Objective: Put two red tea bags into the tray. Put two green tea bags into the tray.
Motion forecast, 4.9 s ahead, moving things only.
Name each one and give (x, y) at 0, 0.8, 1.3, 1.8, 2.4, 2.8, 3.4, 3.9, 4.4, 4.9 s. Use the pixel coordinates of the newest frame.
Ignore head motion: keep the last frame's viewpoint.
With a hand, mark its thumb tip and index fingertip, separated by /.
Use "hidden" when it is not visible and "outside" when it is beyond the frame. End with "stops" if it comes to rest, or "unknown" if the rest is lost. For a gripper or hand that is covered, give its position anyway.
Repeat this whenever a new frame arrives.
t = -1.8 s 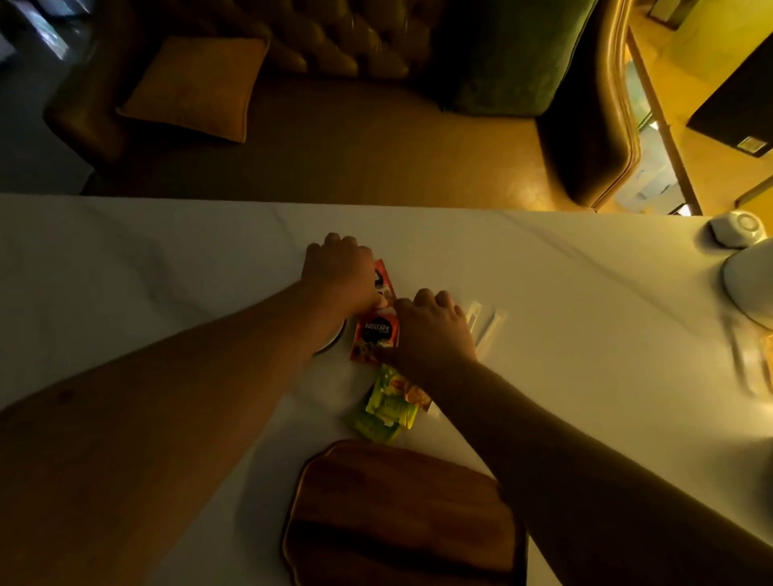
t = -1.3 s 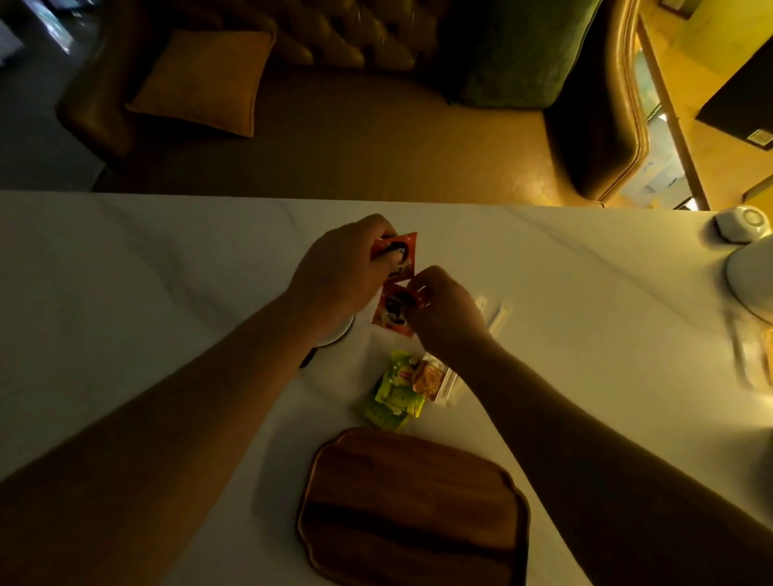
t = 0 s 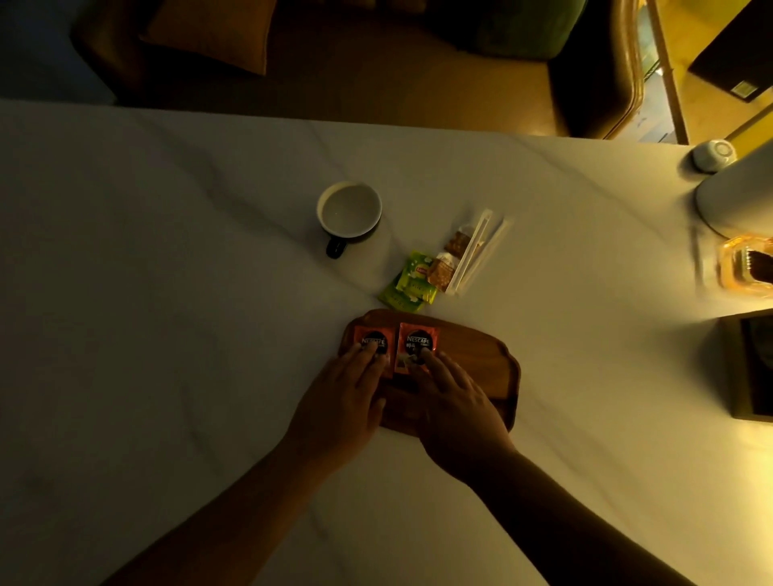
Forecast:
red Nescafe sachet: (373, 347) (383, 323) (383, 323) (383, 323) (383, 323) (383, 323) (383, 323) (381, 319) (383, 326) (380, 327)
green Lipton tea bag: (401, 297) (401, 297) (406, 284) (413, 268) (377, 380) (379, 378) (371, 372) (384, 372) stops
green Lipton tea bag: (418, 277) (418, 277) (416, 271) (444, 245) (412, 397) (408, 395) (405, 391) (404, 398) stops
left hand: (379, 401)/(378, 356) (391, 317)/(381, 312) (422, 295)/(385, 274) (400, 267)/(398, 269) (368, 377)/(352, 385) (373, 400)/(373, 375) (368, 421)/(373, 383) (390, 355)/(381, 318) (374, 371)/(378, 335) (373, 374)/(375, 336)
right hand: (413, 423)/(407, 360) (415, 338)/(422, 306) (414, 292)/(439, 246) (451, 237)/(449, 228) (414, 387)/(413, 363) (416, 422)/(411, 378) (407, 446)/(392, 404) (408, 387)/(412, 331) (413, 382)/(413, 337) (411, 388)/(412, 341)

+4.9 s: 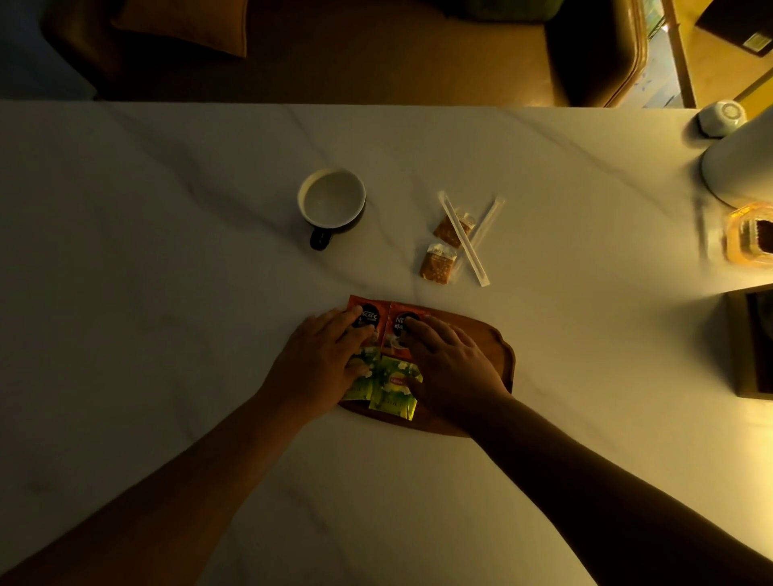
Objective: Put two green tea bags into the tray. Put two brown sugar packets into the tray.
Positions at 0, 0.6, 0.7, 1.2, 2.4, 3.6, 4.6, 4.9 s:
brown sugar packet: (438, 263) (438, 263) (438, 263) (445, 245) (432, 240) (428, 369) (437, 376) (434, 376)
brown sugar packet: (454, 228) (454, 228) (454, 228) (454, 228) (458, 224) (478, 336) (445, 337) (445, 333)
left hand: (363, 367)/(363, 328) (370, 358)/(368, 332) (384, 334)/(375, 319) (451, 248)/(425, 244) (440, 247)/(428, 243) (429, 359)/(421, 359) (456, 444)/(450, 388) (456, 448)/(450, 385)
right hand: (403, 380)/(402, 331) (406, 368)/(411, 321) (423, 328)/(431, 290) (462, 240)/(469, 216) (468, 217)/(470, 209) (471, 317)/(480, 317) (454, 390)/(444, 342) (443, 380)/(434, 336)

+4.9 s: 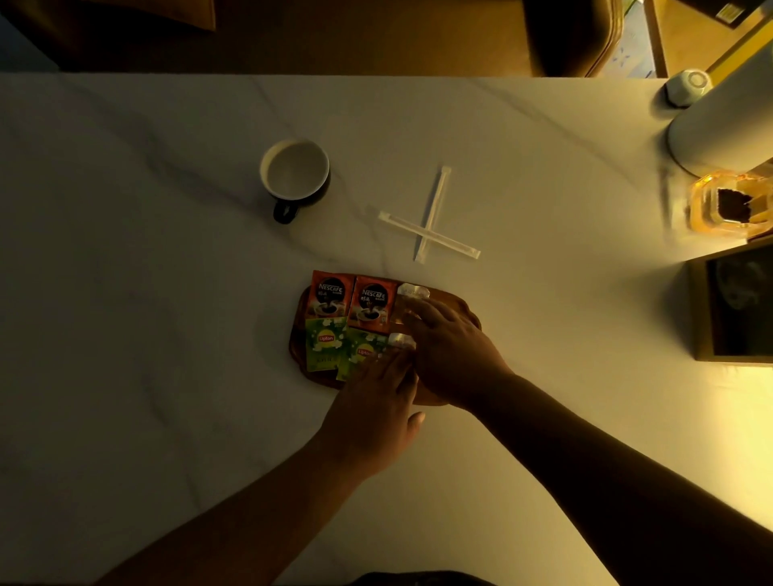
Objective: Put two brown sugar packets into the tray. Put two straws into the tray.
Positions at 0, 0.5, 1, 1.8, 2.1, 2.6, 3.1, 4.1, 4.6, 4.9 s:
paper-wrapped straw: (429, 236) (429, 236) (429, 236) (429, 236) (429, 236) (429, 236) (429, 236) (488, 230) (499, 268) (476, 322)
paper-wrapped straw: (432, 214) (432, 214) (432, 214) (432, 214) (432, 214) (432, 214) (432, 214) (442, 209) (434, 285) (428, 341)
left hand: (421, 415)/(415, 354) (329, 373)/(332, 341) (307, 378)/(321, 348) (412, 409)/(416, 359) (413, 410)/(409, 356) (415, 409)/(411, 359) (407, 295)/(398, 294) (431, 228)/(419, 223) (438, 257)/(432, 266) (433, 320)/(425, 299)
right hand: (409, 350)/(400, 307) (382, 406)/(362, 365) (381, 400)/(360, 363) (416, 364)/(399, 312) (419, 376)/(400, 319) (413, 360)/(398, 315) (441, 269)/(436, 248) (489, 243)/(491, 246) (499, 281)/(499, 286) (474, 337)/(477, 338)

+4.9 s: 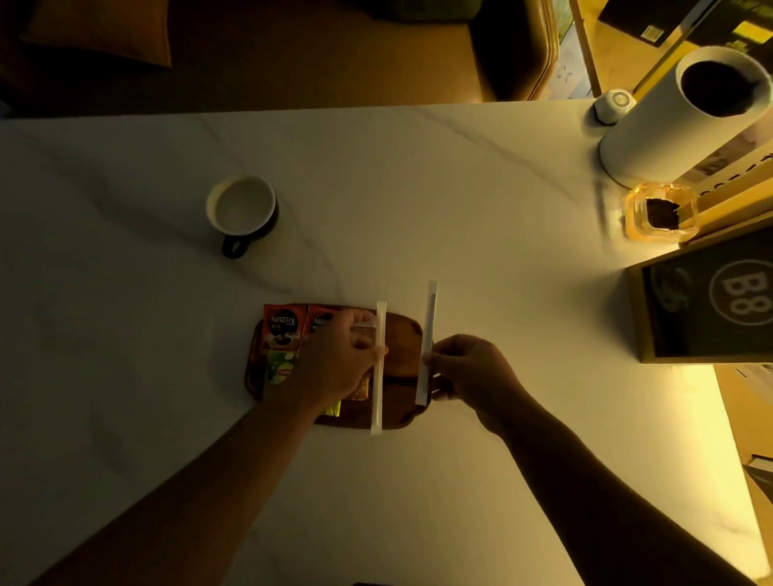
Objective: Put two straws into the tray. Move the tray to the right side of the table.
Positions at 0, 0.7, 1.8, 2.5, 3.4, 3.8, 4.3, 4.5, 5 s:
paper-wrapped straw: (426, 343) (405, 367) (399, 364) (570, 412) stops
paper-wrapped straw: (378, 367) (385, 367) (385, 362) (536, 398) stops
wooden tray: (338, 366) (338, 366) (338, 366) (338, 366) (342, 368) (408, 363) (518, 374) (548, 377) (576, 390)
left hand: (384, 345)/(375, 324) (389, 346)/(380, 346) (382, 409)/(384, 366) (297, 352)/(282, 341) (254, 354)/(246, 347) (325, 320)/(317, 312) (464, 290)/(454, 278) (510, 285)/(498, 273) (556, 291)/(549, 281)
right hand: (425, 359)/(428, 359) (410, 378)/(413, 382) (406, 419)/(389, 372) (423, 365)/(433, 348) (433, 368)/(436, 370) (499, 392)/(501, 395) (585, 442)/(585, 447) (604, 455)/(602, 464) (618, 476)/(610, 487)

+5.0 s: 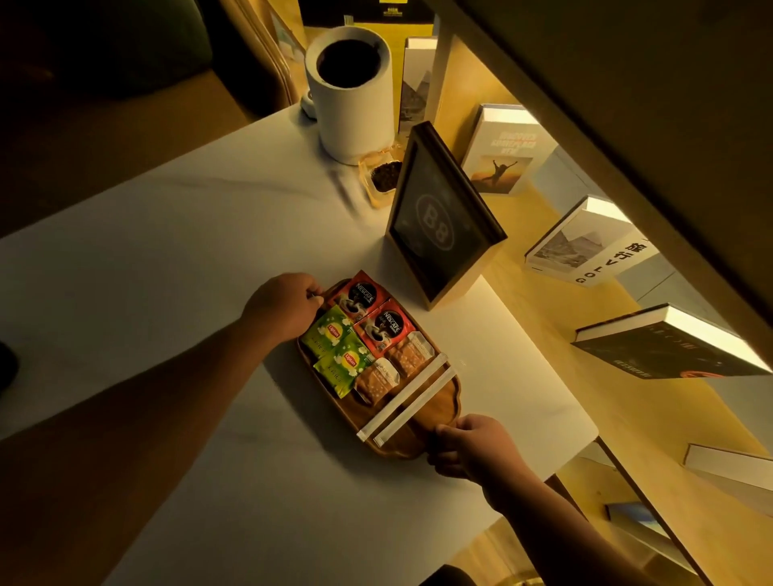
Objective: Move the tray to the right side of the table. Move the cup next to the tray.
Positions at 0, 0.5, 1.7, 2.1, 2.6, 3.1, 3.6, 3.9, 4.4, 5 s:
wooden tray: (378, 369) (375, 339) (374, 324) stops
dark cup with white interior: (5, 366) (5, 366) (5, 366) (5, 366) (5, 366) (5, 366) outside outside (292, 370) (466, 402)
left hand: (318, 292)/(316, 283) (320, 265)/(317, 260) (325, 248)/(323, 244) (304, 267)/(298, 268) (190, 441)/(170, 405) (84, 529)/(40, 492) (82, 537)/(47, 499) (87, 531)/(45, 493) (249, 486)/(224, 431) (357, 434)/(326, 377)
right hand: (437, 427)/(434, 441) (428, 400)/(423, 413) (420, 383)/(417, 401) (421, 381)/(414, 406) (188, 405)/(191, 418) outside outside outside (267, 447)/(245, 456) (426, 453)/(413, 445)

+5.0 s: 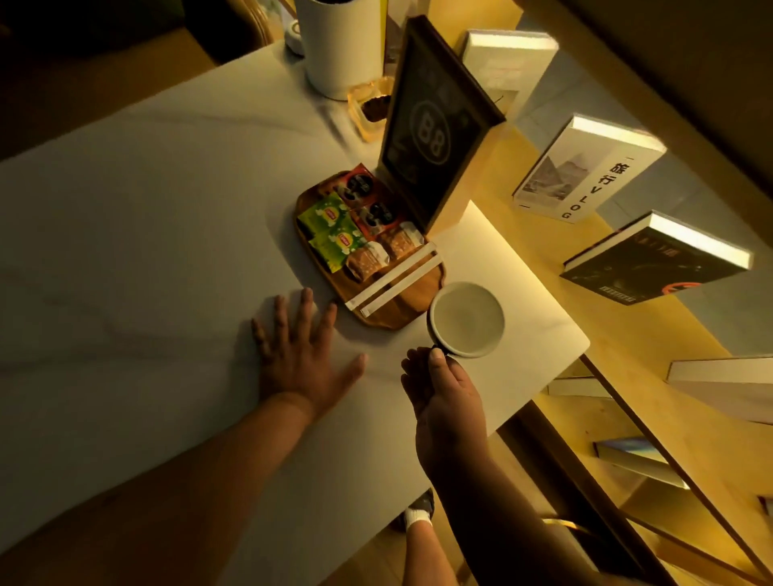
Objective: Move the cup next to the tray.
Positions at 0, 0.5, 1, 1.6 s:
dark cup with white interior: (466, 319) (455, 328) (449, 335) (449, 335)
right hand: (432, 356)/(418, 351) (417, 359)/(409, 351) (408, 359)/(401, 354) (408, 356)/(406, 358)

